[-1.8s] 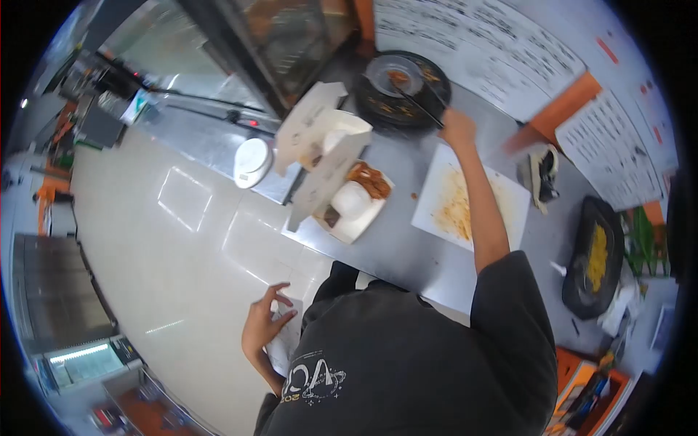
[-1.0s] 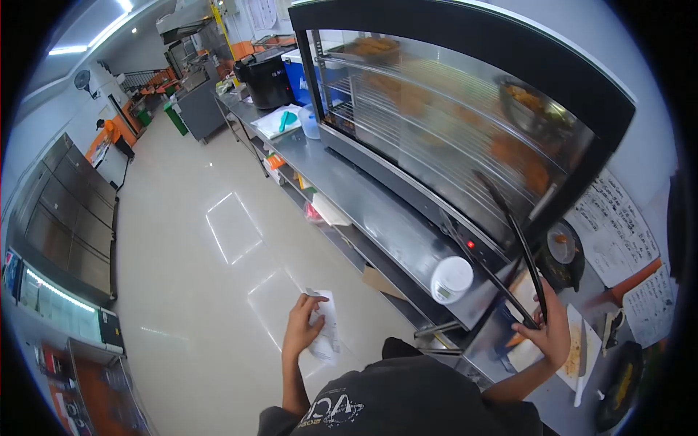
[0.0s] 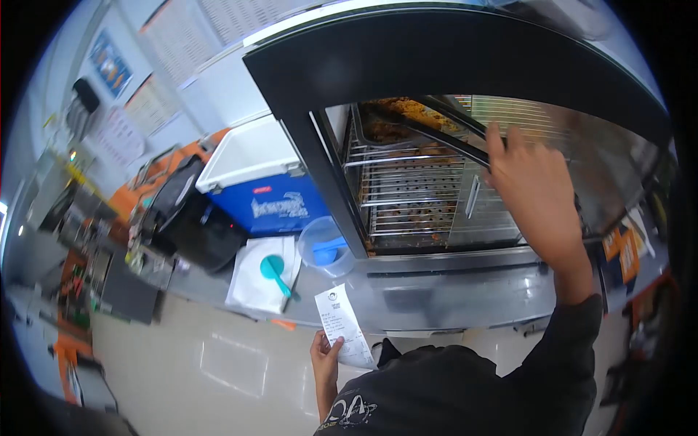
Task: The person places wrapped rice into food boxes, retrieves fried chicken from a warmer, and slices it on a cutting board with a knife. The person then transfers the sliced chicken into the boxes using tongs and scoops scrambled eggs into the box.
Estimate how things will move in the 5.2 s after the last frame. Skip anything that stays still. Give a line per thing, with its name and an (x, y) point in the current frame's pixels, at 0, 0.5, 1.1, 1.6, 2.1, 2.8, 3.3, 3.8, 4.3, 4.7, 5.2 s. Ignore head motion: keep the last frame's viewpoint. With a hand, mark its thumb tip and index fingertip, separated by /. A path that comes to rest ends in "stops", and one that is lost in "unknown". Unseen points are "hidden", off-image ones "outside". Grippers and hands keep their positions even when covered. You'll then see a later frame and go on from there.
black metal tongs: (442, 129) (443, 127) (461, 147) (553, 281) (615, 342) (645, 285) (653, 263) (660, 259) (604, 189) stops
white paper receipt: (342, 325) (334, 289) (370, 301) (421, 239) (447, 235) hidden hidden (574, 379) (649, 265) (655, 242) (656, 197)
breaded fried chicken cutlet: hidden hidden (413, 124) (489, 204) (607, 275) (636, 248) (646, 238) stops
sliding glass warmer door: (518, 180) (518, 180) (518, 180) (529, 173) (494, 165) (478, 166) (478, 166) hidden hidden hidden hidden
left hand: (343, 339)/(335, 331) (327, 300)/(326, 292) (348, 286)/(357, 283) (473, 230)/(481, 215) (422, 225)/(435, 204) unknown
right hand: (504, 169)/(502, 135) (405, 144)/(406, 142) (496, 215)/(497, 162) (586, 343)/(604, 321) (613, 387)/(633, 374) unknown

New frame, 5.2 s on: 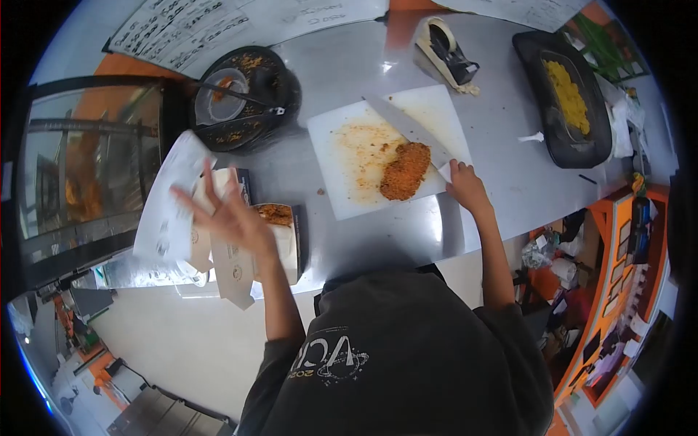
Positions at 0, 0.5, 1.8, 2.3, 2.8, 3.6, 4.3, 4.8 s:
white paper receipt: (171, 202) (388, 51) (386, 73) (385, 68) (383, 77) (388, 88) (371, 79) (386, 94)
white-handled knife: (423, 140) (427, 160) (399, 161) (395, 161) (393, 164) (391, 168) (388, 171) (384, 172)
left hand: (227, 182)/(175, 186) (417, 88)/(400, 54) (391, 113)/(393, 84) (388, 112)/(393, 84) (388, 113)/(392, 88) (390, 122)/(398, 101) (379, 119)/(384, 91) (389, 123)/(398, 104)
right hand: (448, 182)/(453, 164) (453, 179)/(455, 170) (436, 185)/(436, 180) (429, 190)/(431, 184) (426, 191)/(426, 184) (420, 202)/(420, 195) (419, 203)/(421, 194) (409, 214)/(408, 201)

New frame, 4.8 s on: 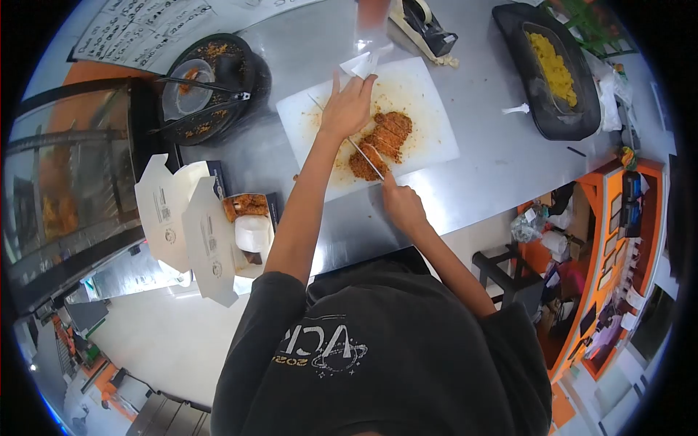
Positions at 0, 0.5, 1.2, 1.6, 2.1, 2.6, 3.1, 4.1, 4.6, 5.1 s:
black metal tongs: (202, 98) (202, 98) (202, 98) (202, 98) (177, 111) (329, 55) (454, 88) (409, 86) (208, 148) (198, 176)
white paper receipt: (358, 68) (358, 54) (223, 163) (169, 311) (163, 338) (194, 269) (192, 265) (196, 258) (194, 264) (184, 250)
breaded fried chicken cutlet: (381, 145) (381, 145) (381, 145) (381, 145) (381, 145) (381, 145) (381, 145) (367, 101) (192, 175) (197, 185)
white-handled knife: (360, 150) (359, 148) (371, 135) (420, 99) (415, 113) stops
cardboard takeaway box with rice and chicken: (245, 233) (245, 233) (245, 233) (245, 233) (245, 233) (252, 236) (253, 234) (256, 230) stops
left hand: (363, 98)/(371, 78) (357, 94)/(361, 68) (273, 178)/(241, 163) (209, 286)/(179, 308) (187, 312)/(166, 331) (242, 267)/(205, 256) (230, 251)/(200, 266) (244, 240)/(206, 257) (240, 254)/(204, 264) (227, 247)/(192, 249)
right hand: (390, 193)/(389, 180) (388, 188)/(389, 177) (397, 180)/(402, 165) (436, 142)/(442, 134) (203, 125)/(195, 86) (360, 81)/(378, 55) (495, 90)/(505, 85) (453, 79)/(456, 63) (221, 143)/(230, 110) (199, 189)/(195, 175)

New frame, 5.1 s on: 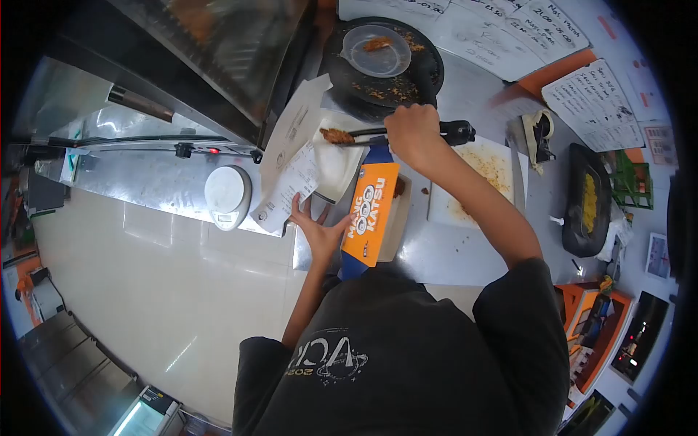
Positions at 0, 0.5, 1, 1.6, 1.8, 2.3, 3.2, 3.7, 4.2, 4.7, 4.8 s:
black metal tongs: (387, 134) (389, 129) (379, 175) (376, 170) (379, 170) (500, 179) (494, 241) (504, 230) (424, 152) (505, 196) (501, 233)
white paper receipt: (288, 190) (290, 191) (272, 192) (275, 190) (273, 189) (272, 189) (277, 211) (265, 201) (295, 213) stops
fried chicken slices: (484, 207) (484, 207) (484, 207) (484, 207) (484, 207) (484, 207) (487, 207) (497, 194) (359, 121) (353, 127) (353, 127)
cardboard takeaway box with rice and chicken: (376, 215) (378, 214) (374, 228) (375, 229) (373, 226) (372, 211) stops
left hand: (352, 215)/(297, 195) (348, 213)/(298, 199) (317, 194)/(277, 192) (315, 199)/(280, 191) (316, 200)/(278, 193) (314, 197)/(276, 194) (321, 219)/(285, 221) (310, 211)/(271, 212) (342, 225)/(307, 221) (340, 231)/(305, 228) (340, 232)/(306, 226)
right hand: (396, 147)/(399, 133) (405, 135)/(403, 130) (386, 184)/(388, 180) (391, 179)/(386, 175) (390, 179)/(385, 175) (525, 221)/(532, 207) (498, 277)/(514, 268) (508, 262)/(519, 256) (443, 176)/(446, 154) (511, 240)/(536, 222) (507, 269)/(528, 259)

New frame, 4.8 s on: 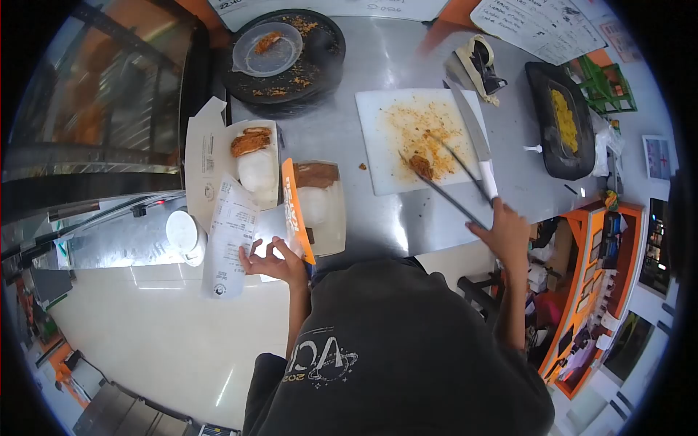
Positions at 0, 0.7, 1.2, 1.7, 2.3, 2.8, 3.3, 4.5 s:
black metal tongs: (456, 185) (410, 151) (343, 127) (419, 136) (431, 149) stops
white paper receipt: (230, 238) (227, 242) (227, 253) (235, 222) (254, 260) (364, 292) (448, 250) (587, 232)
breaded fried chicken cutlet: (251, 141) (251, 141) (251, 141) (251, 141) (259, 164) (403, 219) (493, 198) (515, 166)
fried chicken slices: (252, 142) (252, 142) (252, 142) (252, 142) (360, 197) (438, 242) (517, 205) hidden
fried chicken end piece: (420, 167) (341, 116) (249, 144) (249, 144) (335, 190) (405, 230) (492, 203) hidden
cardboard takeaway box with rice: (248, 166) (248, 166) (248, 166) (245, 167) (248, 208) (407, 259) (496, 223) (541, 184)
cardboard takeaway box with rice and chicken: (314, 208) (316, 207) (309, 208) (309, 208) (332, 221) (458, 260) (537, 217) (556, 186)
left hand: (276, 240)/(240, 246) (273, 240)/(239, 247) (255, 256)/(236, 258) (256, 203)/(263, 207) (278, 236)/(278, 232) (391, 287)/(384, 276) (467, 253)/(462, 240) (588, 233)/(586, 241)
right hand: (473, 225)/(496, 207) (444, 193)/(457, 169) (349, 154)/(363, 113) (415, 168)/(452, 140) (364, 237)/(367, 229) (475, 269)/(475, 266) (544, 228)/(542, 229) (584, 114)/(587, 118)

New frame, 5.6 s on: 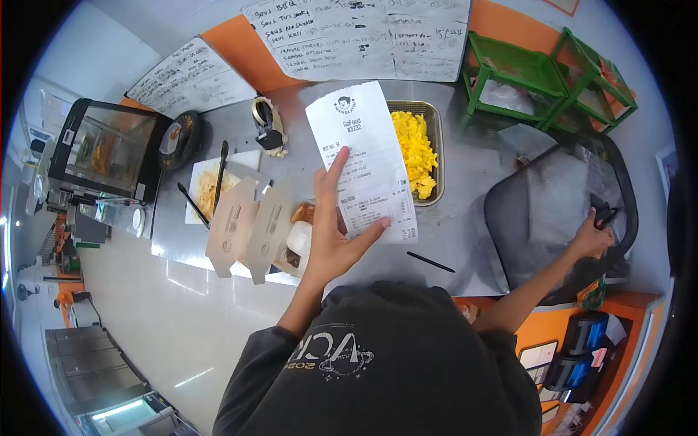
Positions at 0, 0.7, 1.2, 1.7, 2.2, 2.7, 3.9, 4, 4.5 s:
white paper receipt: (365, 163) (346, 156) (284, 173) (305, 174) (319, 173) (333, 171) stops
black mesh food cover: (560, 216) (546, 202) stops
small metal scoop: hidden hidden (381, 189) (382, 189) (382, 190) (384, 179) (371, 184) (372, 183) (393, 177)
left hand: (385, 223)/(344, 150) (382, 229)/(334, 139) (315, 214)/(292, 176) (329, 208)/(316, 174) (341, 210)/(330, 179) (359, 199)/(344, 182) (360, 187)/(354, 191) (359, 187)/(354, 191) (355, 196)/(348, 190)
right hand: (590, 209)/(605, 222) (555, 168)/(571, 171) (411, 193)/(416, 188) (404, 207)/(407, 200) (403, 200)/(414, 200) (404, 196)/(407, 193) (386, 185)/(391, 195) (389, 185)/(394, 195) (409, 178)/(413, 191)

